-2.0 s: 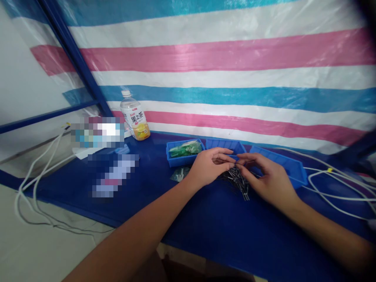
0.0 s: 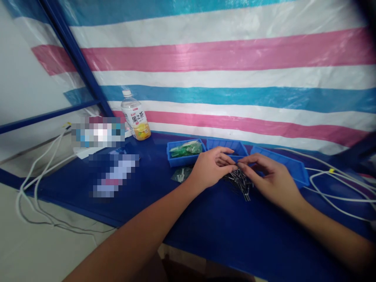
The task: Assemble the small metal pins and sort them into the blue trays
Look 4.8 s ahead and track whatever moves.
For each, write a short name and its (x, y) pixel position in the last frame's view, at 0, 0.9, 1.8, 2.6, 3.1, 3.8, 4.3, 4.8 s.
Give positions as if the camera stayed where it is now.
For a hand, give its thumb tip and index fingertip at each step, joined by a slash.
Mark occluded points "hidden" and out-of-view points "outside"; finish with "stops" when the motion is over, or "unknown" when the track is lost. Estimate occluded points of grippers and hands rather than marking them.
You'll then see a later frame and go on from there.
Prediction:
bunch of black pins: (237, 164) (229, 152) (231, 151) (231, 151) (231, 151) hidden hidden hidden
left hand: (239, 169)/(235, 153) (221, 146)/(219, 137) (223, 146)/(224, 141) (236, 165)/(243, 161) (235, 166)/(231, 162) (237, 168)/(236, 155) (240, 168)/(242, 155) (236, 159)/(233, 150)
right hand: (240, 166)/(239, 164) (240, 154)/(237, 159) (239, 174)/(232, 172) (243, 168)/(241, 167) (244, 170)/(237, 166) (238, 170)/(240, 165) (240, 169)/(236, 164) (241, 163)/(239, 164)

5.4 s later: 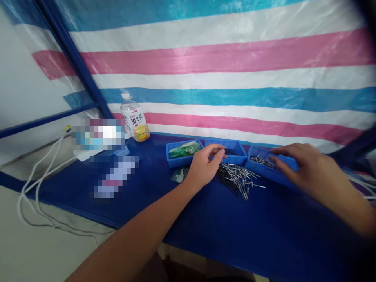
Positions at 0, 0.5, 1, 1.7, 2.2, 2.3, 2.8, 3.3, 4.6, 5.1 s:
left hand: (224, 152)/(226, 150) (223, 152)/(227, 151) (225, 153)/(228, 152) (234, 167)/(241, 163) (237, 169)/(244, 165) (237, 168)/(241, 164) (235, 168)/(234, 155) (237, 175)/(242, 158) (238, 173)/(233, 165) (238, 171)/(238, 155)
right hand: (273, 160)/(268, 154) (246, 203)/(236, 177) (249, 189)/(238, 184) (250, 176)/(246, 173) (245, 179)/(242, 180) (244, 182)/(240, 181) (249, 177)/(244, 171) (245, 179)/(244, 177) (244, 173)/(238, 167) (242, 175)/(242, 183)

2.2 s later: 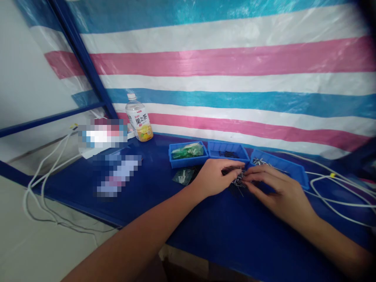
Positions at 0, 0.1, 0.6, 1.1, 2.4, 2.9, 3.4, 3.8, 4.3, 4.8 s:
small bunch of silver pins: (242, 174) (241, 172) (241, 169) (240, 174) (237, 170) (239, 169) (267, 162) hidden hidden hidden
left hand: (240, 171)/(247, 167) (240, 171)/(244, 167) (238, 170)/(237, 157) (240, 178)/(245, 160) (241, 175)/(236, 167) (240, 173)/(241, 157) (236, 165)/(238, 155) (232, 165)/(237, 158) (233, 167)/(237, 162) (234, 170)/(238, 164)
right hand: (248, 182)/(244, 182) (247, 185)/(243, 184) (252, 179)/(247, 173) (248, 182)/(247, 180) (247, 176)/(241, 169) (245, 177)/(244, 186) (272, 163)/(278, 175) (243, 185)/(232, 178) (243, 180)/(235, 180) (249, 174)/(240, 169)

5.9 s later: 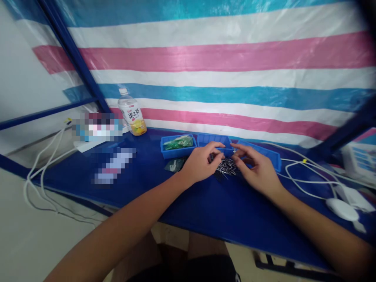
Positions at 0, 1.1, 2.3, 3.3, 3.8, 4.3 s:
small bunch of silver pins: hidden (228, 162) (230, 159) (225, 160) (243, 147) hidden
left hand: (223, 156)/(226, 148) (229, 164)/(225, 161) (229, 161)/(234, 156) (224, 162)/(228, 153) (224, 154)/(226, 147) (221, 149)/(223, 146)
right hand: (235, 158)/(230, 145) (233, 161)/(232, 159) (234, 161)/(232, 160) (229, 165)/(227, 162) (247, 155)/(248, 154) (219, 186)/(207, 181)

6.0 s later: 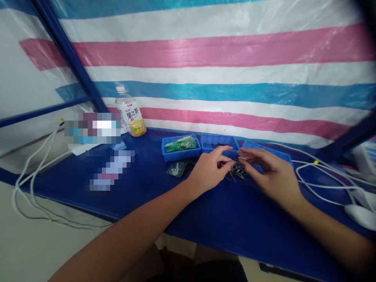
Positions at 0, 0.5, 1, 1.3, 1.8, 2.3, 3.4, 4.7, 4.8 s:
bunch of black pins: (236, 160) (236, 160) (235, 162) (234, 163) (237, 160) (236, 162) (233, 162) (220, 147) (222, 146)
left hand: (234, 163)/(236, 150) (234, 163)/(237, 151) (233, 163)/(235, 154) (232, 166)/(234, 155) (234, 164)/(239, 158) (235, 166)/(241, 157) (233, 164)/(233, 149) (221, 150)/(215, 134) (222, 151)/(216, 135)
right hand: (244, 163)/(240, 150) (240, 165)/(238, 152) (238, 166)/(239, 163) (238, 167)/(236, 165) (242, 164)/(240, 158) (238, 166)/(238, 166) (235, 167)/(231, 168) (226, 177)/(214, 175) (225, 175)/(213, 176)

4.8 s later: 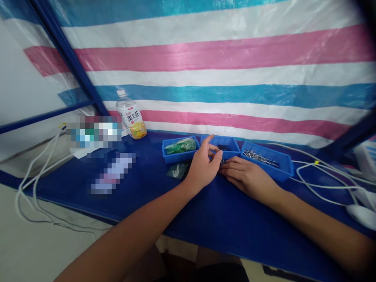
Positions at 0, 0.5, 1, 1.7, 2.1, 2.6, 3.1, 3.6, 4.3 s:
left hand: (222, 152)/(216, 136) (228, 158)/(229, 154) (234, 166)/(239, 154) (231, 168)/(232, 154) (230, 167)/(232, 151) (234, 168)/(234, 152) (232, 164)/(238, 160) (229, 166)/(229, 155) (232, 165)/(232, 151)
right hand: (225, 177)/(214, 177) (236, 164)/(233, 164) (236, 165)/(236, 163) (235, 167)/(234, 165) (235, 168)/(235, 164) (236, 170)/(237, 165) (238, 165)/(237, 164) (236, 167)/(235, 162) (234, 169)/(231, 170)

